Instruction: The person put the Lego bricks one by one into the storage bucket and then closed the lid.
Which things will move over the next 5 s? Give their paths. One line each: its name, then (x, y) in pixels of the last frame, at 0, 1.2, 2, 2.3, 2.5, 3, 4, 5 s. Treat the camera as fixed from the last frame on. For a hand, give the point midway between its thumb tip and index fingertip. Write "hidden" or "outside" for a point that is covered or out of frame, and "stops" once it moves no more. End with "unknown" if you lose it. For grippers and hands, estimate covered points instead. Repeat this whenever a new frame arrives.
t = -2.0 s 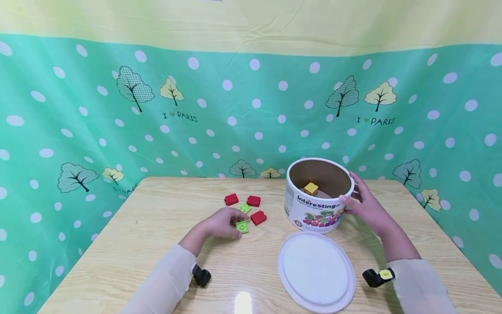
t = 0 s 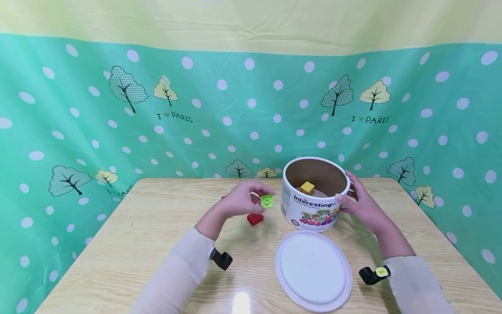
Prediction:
lime green Lego brick: (267, 201) (301, 173) (310, 176) hidden hidden hidden hidden hidden
left hand: (267, 204) (301, 174) (306, 160) (301, 162) (294, 164) (282, 168) (263, 181) (233, 189)

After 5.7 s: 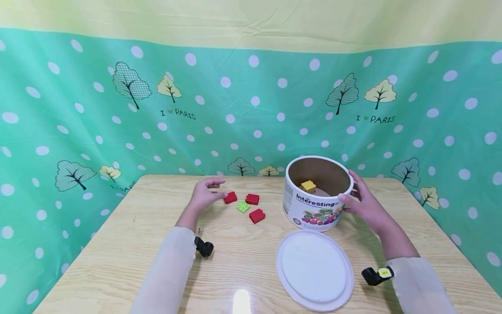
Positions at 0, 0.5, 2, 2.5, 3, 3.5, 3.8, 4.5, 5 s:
red Lego brick: (230, 198) (230, 198) (233, 198) (236, 197) (240, 195) (245, 191) (250, 188) (264, 184) (278, 179)
left hand: (222, 188) (222, 192) (230, 199) (234, 198) (237, 197) (242, 194) (247, 192) (261, 187) (276, 181)

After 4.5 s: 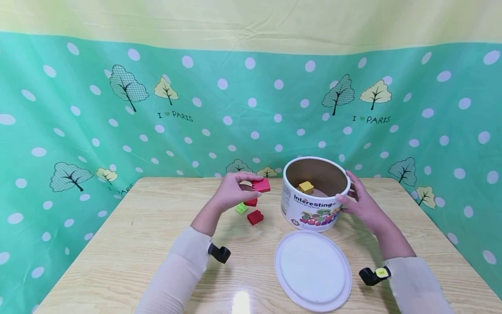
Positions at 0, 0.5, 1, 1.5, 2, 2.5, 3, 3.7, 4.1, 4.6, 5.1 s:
red Lego brick: (261, 185) (275, 180) (288, 171) (296, 169) (302, 168) (306, 192) stops
left hand: (259, 188) (273, 182) (286, 174) (295, 171) (301, 170) (305, 169) (299, 170) (280, 176) (266, 182) (253, 191) (244, 202)

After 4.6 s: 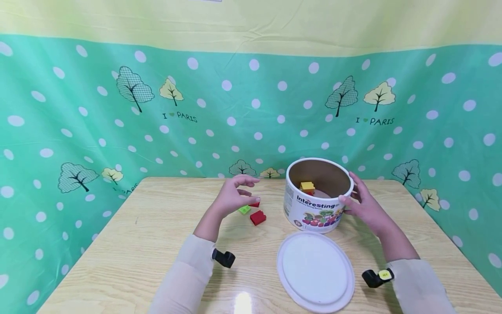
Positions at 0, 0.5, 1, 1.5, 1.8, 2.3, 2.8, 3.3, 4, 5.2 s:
lime green Lego brick: (245, 209) (245, 209) (245, 209) (244, 208) (244, 209) (242, 209) (244, 206) (249, 202) (258, 192) (283, 170)
left hand: (257, 191) (247, 202) (244, 207) (244, 210) (244, 211) (243, 212) (244, 209) (249, 206) (259, 196) (284, 172)

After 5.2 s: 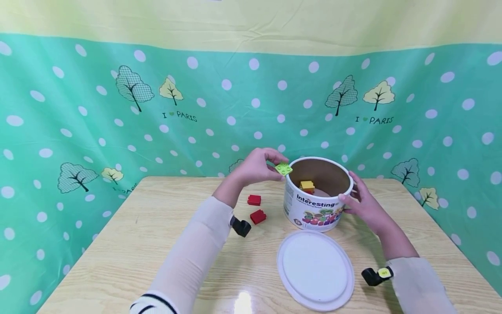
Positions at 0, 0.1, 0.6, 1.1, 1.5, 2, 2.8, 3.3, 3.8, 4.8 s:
lime green Lego brick: (283, 169) (288, 168) (302, 168) (312, 181) hidden hidden hidden hidden hidden hidden
left hand: (284, 171) (289, 171) (304, 171) (313, 166) (308, 166) (298, 172) (277, 186) (267, 196) (261, 206) (259, 220)

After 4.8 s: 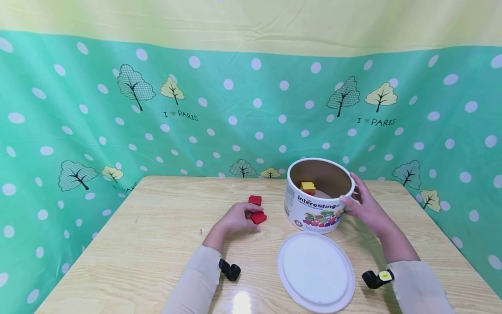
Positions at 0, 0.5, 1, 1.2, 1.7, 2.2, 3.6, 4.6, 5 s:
red Lego brick: (258, 217) (258, 216) (259, 208) (260, 207) (265, 203) (268, 199) (291, 178) (307, 164) (310, 165)
left hand: (259, 221) (257, 219) (258, 210) (258, 209) (262, 205) (267, 201) (290, 180) (306, 165) (309, 164)

